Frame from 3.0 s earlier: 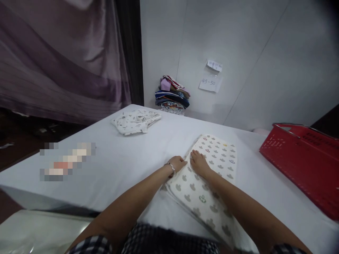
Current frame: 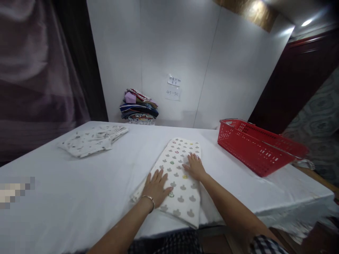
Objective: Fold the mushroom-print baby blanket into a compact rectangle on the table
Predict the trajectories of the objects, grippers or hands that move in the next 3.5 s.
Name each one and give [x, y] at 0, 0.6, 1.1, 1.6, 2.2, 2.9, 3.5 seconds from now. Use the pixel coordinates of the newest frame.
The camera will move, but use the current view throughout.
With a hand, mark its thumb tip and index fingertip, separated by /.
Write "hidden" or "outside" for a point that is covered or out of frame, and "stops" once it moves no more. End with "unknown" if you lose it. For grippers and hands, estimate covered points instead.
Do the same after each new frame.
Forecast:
left hand: [171, 186]/[168, 173] [170, 189]/[167, 175] [168, 191]/[167, 176] [168, 192]/[168, 176] [169, 193]/[168, 177] [171, 189]/[168, 176] [172, 188]/[168, 176]

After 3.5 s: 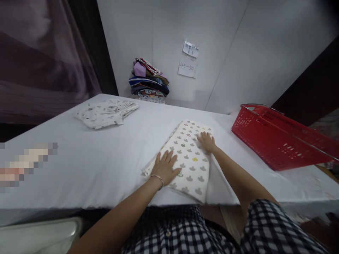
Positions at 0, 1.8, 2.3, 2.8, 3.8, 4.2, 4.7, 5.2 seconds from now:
cream mushroom-print baby blanket: [186, 155] [188, 156] [188, 157] [178, 147] [182, 152] [182, 149] stops
left hand: [180, 168]/[177, 156] [169, 140]/[167, 141] [180, 128]/[175, 130] [161, 119]/[159, 124] [162, 167]/[155, 160] [161, 140]/[159, 144] [160, 143]/[157, 143] [159, 144]/[157, 147]
right hand: [198, 139]/[201, 134] [211, 145]/[211, 143] [207, 134]/[207, 134] [189, 121]/[191, 120] [207, 169]/[208, 160] [175, 170]/[173, 158] [172, 174]/[169, 163] [169, 167]/[166, 156]

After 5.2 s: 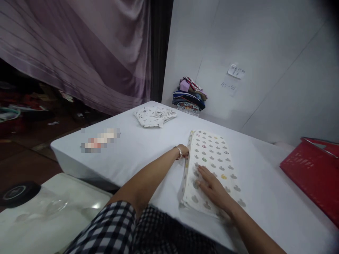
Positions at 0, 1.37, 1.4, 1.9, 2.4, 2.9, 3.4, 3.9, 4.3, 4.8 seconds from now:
left hand: [191, 153]/[189, 156] [190, 163]/[191, 163] [190, 163]/[190, 163] [191, 169]/[188, 170] [192, 169]/[189, 171] [193, 178]/[192, 180] [192, 187]/[189, 187] [192, 186]/[190, 187] [189, 186]/[189, 187] [191, 181]/[189, 187]
right hand: [199, 181]/[197, 168] [193, 165]/[194, 165] [194, 165]/[194, 165] [194, 165]/[194, 165] [193, 166]/[192, 165] [192, 170]/[192, 167] [191, 186]/[192, 177] [187, 206]/[190, 183] [196, 201]/[194, 193] [192, 207]/[189, 203]

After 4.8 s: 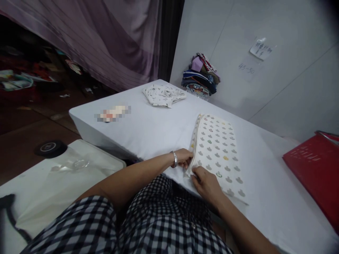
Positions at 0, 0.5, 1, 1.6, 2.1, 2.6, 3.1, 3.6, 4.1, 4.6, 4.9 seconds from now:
cream mushroom-print baby blanket: [216, 152] [215, 151] [214, 151] [212, 149] [209, 146] [211, 145] [212, 144] [212, 147] stops
left hand: [195, 157]/[192, 162] [194, 158]/[189, 163] [192, 154]/[189, 156] [198, 132]/[192, 133] [206, 114]/[200, 116] [204, 112]/[199, 115] [205, 112]/[203, 111] [211, 117]/[207, 113] [204, 141]/[204, 132] [201, 156]/[202, 147] [196, 174]/[200, 162]
right hand: [194, 177]/[191, 174] [206, 169]/[204, 168] [235, 173]/[239, 168] [225, 156]/[226, 148] [210, 145]/[211, 137] [219, 124]/[221, 121] [218, 122]/[221, 120] [217, 122]/[221, 120] [225, 154]/[227, 147] [235, 169]/[233, 159] [249, 197]/[245, 182]

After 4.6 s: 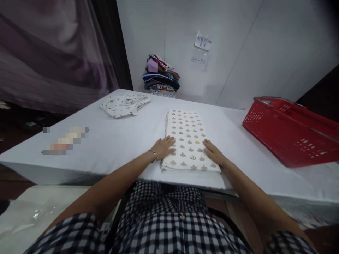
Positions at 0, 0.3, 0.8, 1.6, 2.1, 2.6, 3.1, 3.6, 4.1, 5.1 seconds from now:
left hand: [175, 150]/[175, 142] [172, 168]/[175, 156] [167, 174]/[169, 164] [168, 163]/[169, 164] [167, 156]/[164, 154] [169, 153]/[167, 153] [168, 151]/[170, 152] [167, 150]/[169, 153] [167, 149]/[167, 152] [169, 139]/[167, 141]
right hand: [205, 150]/[204, 142] [218, 168]/[215, 157] [219, 174]/[213, 166] [209, 174]/[205, 164] [189, 168]/[187, 158] unknown

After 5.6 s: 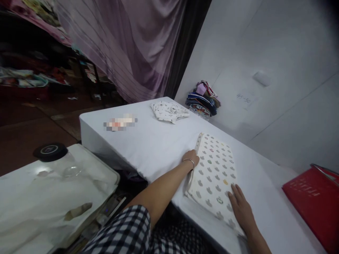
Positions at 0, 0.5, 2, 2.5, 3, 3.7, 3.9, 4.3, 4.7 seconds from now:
left hand: [197, 158]/[195, 156] [200, 152]/[196, 156] [199, 150]/[197, 151] [199, 150]/[196, 151] [199, 150]/[196, 150] [198, 149]/[197, 147] [198, 149]/[197, 147] stops

